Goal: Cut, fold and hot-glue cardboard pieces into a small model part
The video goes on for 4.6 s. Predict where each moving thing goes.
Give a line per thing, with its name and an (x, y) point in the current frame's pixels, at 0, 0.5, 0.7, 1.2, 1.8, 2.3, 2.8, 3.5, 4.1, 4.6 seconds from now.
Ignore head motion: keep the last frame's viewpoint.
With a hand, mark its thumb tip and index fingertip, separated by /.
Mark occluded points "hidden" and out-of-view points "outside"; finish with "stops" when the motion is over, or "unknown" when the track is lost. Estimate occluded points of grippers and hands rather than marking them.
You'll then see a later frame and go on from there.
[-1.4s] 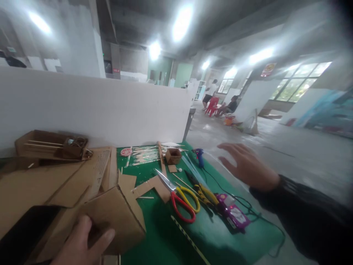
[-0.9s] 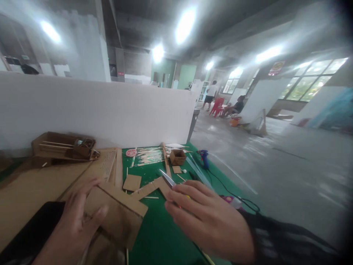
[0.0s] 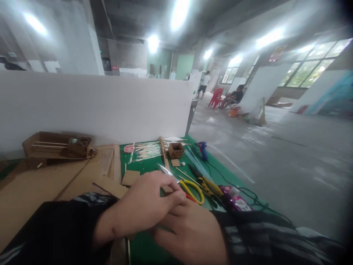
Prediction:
left hand: (184, 194)/(185, 199) (163, 210)/(160, 218) (168, 218)/(164, 226) (203, 206)/(202, 213) (177, 213)/(174, 219) (163, 201)/(165, 206) (167, 214)/(170, 206) (154, 194)/(155, 196) (167, 224)/(174, 224) (160, 205)/(159, 212)
right hand: (159, 234)/(154, 233) (203, 202)/(203, 197) (201, 196)/(197, 189) (256, 163)/(254, 168) (241, 212)/(248, 225) (187, 204)/(186, 217) (169, 207)/(161, 203) (174, 207)/(167, 192) (171, 228)/(146, 225) (169, 219)/(154, 198)

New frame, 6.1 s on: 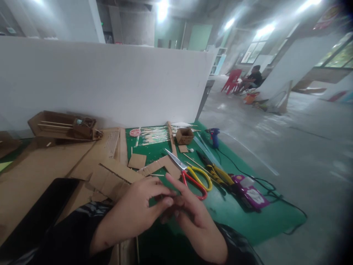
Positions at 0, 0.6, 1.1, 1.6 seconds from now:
left hand: (171, 199)/(177, 199) (162, 182)/(159, 188) (162, 184)/(162, 192) (162, 185)/(162, 192)
right hand: (174, 211)/(167, 177) (180, 199)/(176, 177) (189, 190)/(186, 173) (190, 190)/(183, 173)

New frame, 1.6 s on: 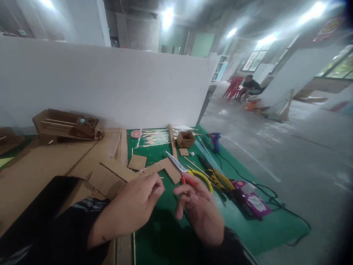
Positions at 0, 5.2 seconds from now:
left hand: (162, 186)/(162, 194) (163, 206)/(162, 218)

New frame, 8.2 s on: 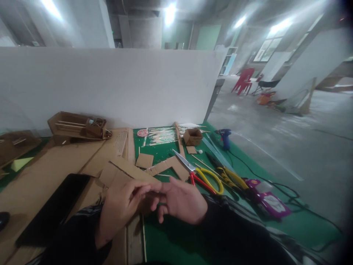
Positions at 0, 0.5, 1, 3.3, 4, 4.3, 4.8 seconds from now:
folded cardboard box part: (126, 175) (126, 175) (126, 175) (126, 175) (125, 184) (126, 169) (127, 171)
left hand: (144, 188)/(147, 189) (137, 181)/(133, 202) (144, 187)/(143, 189) (98, 122)/(97, 118) (115, 165)/(120, 156) (108, 169)/(113, 153) (108, 179)/(113, 165)
right hand: (169, 176)/(148, 190) (175, 166)/(156, 185) (160, 196)/(165, 205) (160, 183)/(157, 182) (153, 203)/(152, 178) (161, 189)/(159, 166) (159, 192)/(159, 166)

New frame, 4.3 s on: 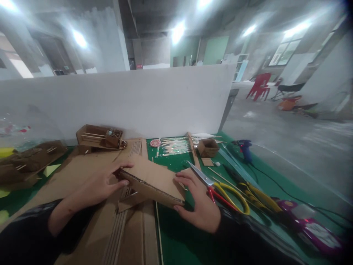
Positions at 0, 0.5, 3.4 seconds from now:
folded cardboard box part: (152, 184) (153, 186) (223, 171)
left hand: (126, 180)/(131, 165) (127, 191)/(131, 176) (158, 179)/(161, 166)
right hand: (178, 205)/(175, 180) (176, 208)/(175, 179) (236, 158)/(204, 154)

